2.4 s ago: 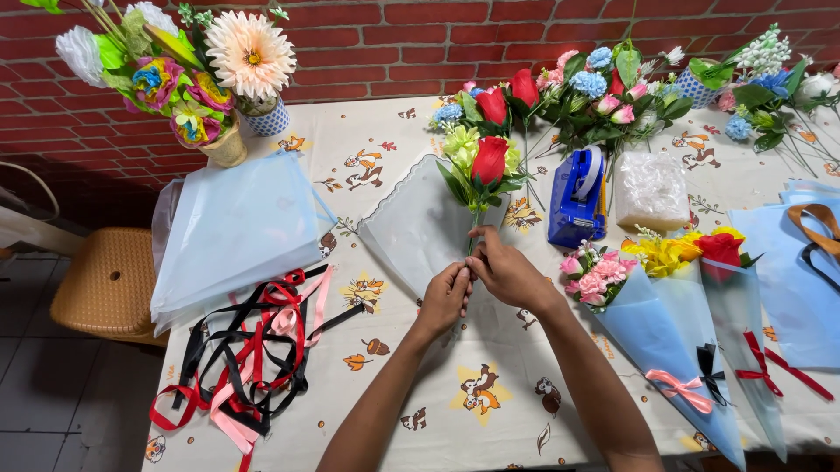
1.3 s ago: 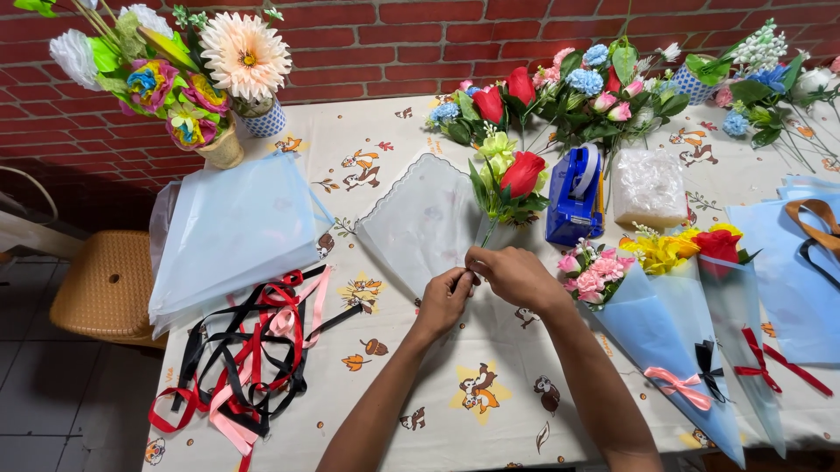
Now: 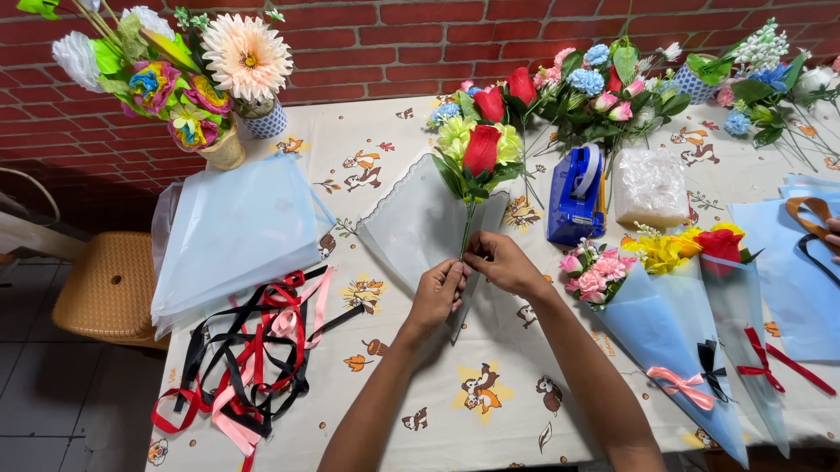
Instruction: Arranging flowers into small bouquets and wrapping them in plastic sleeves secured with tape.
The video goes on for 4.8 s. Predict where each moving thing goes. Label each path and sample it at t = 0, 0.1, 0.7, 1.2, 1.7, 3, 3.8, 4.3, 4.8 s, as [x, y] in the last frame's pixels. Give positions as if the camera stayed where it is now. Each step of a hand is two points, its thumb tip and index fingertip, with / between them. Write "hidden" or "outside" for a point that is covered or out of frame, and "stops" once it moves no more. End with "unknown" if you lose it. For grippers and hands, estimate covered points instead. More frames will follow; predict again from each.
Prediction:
red rose bunch with pale green flowers: [476, 168] [481, 170] [474, 165] [472, 163] [475, 165] [476, 165] [477, 165] [427, 177] [424, 183]
left hand: [458, 263]/[469, 275] [459, 264]/[470, 276] [459, 263]/[471, 274] [460, 261]/[472, 272] [463, 264]/[473, 278] [460, 264]/[473, 276] [443, 265]/[447, 256] [485, 312]/[432, 259] [470, 314]/[426, 256]
right hand: [464, 255]/[466, 254] [462, 256]/[463, 244] [466, 250]/[465, 258] [461, 251]/[459, 258] [463, 254]/[459, 262] [461, 251]/[461, 257] [467, 242]/[468, 242] [444, 241]/[444, 240] [435, 247]/[439, 244]

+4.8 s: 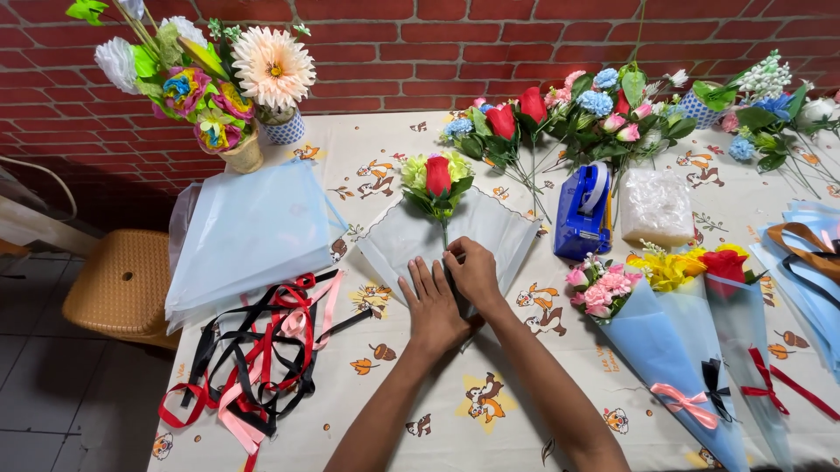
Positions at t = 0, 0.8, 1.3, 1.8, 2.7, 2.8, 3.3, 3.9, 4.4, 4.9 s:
left hand: [477, 320]/[437, 262] [438, 265]/[416, 250] [426, 232]/[407, 228] [437, 248]/[441, 234] [448, 249]/[454, 234] [449, 250]/[453, 236] [457, 264]/[452, 235] [466, 283]/[453, 234] unknown
right hand: [446, 254]/[449, 251] [447, 251]/[450, 253] [447, 252]/[452, 255] [448, 252]/[451, 252] [451, 255]/[453, 251] [451, 255]/[453, 254] [462, 253]/[454, 249] [620, 218]/[617, 218] [588, 217]/[585, 225] [590, 232]/[591, 245]

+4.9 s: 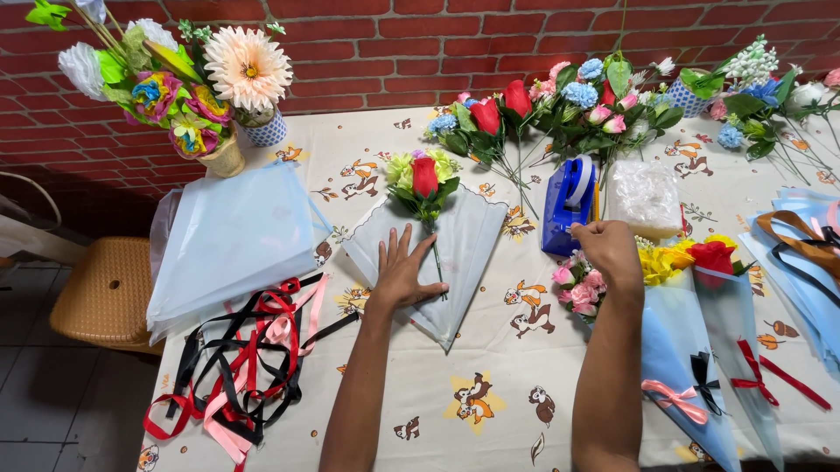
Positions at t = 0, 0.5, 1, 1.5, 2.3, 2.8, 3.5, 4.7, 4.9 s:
piece of clear tape: [572, 229] [575, 234] [574, 254] [539, 248] [511, 253] [486, 258] [435, 246] hidden hidden
right hand: [575, 228]/[577, 241] [572, 243]/[573, 249] [573, 260]/[580, 266] [538, 249]/[530, 241] [513, 257]/[516, 263] [485, 252]/[491, 263] [431, 248]/[440, 258] [429, 249]/[447, 254] [428, 250]/[446, 251]

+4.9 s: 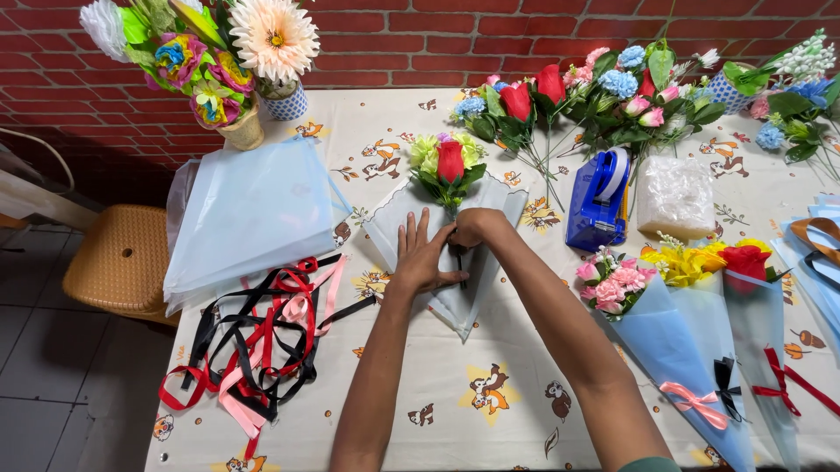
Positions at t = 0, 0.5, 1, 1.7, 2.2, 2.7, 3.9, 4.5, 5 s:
right hand: [450, 237]/[467, 239] [463, 236]/[475, 237] [464, 239]/[467, 241] [456, 240]/[466, 247] [456, 234]/[460, 235] [452, 236]/[473, 245] [474, 239]/[462, 238] [489, 238]/[473, 234] [481, 233]/[481, 224]

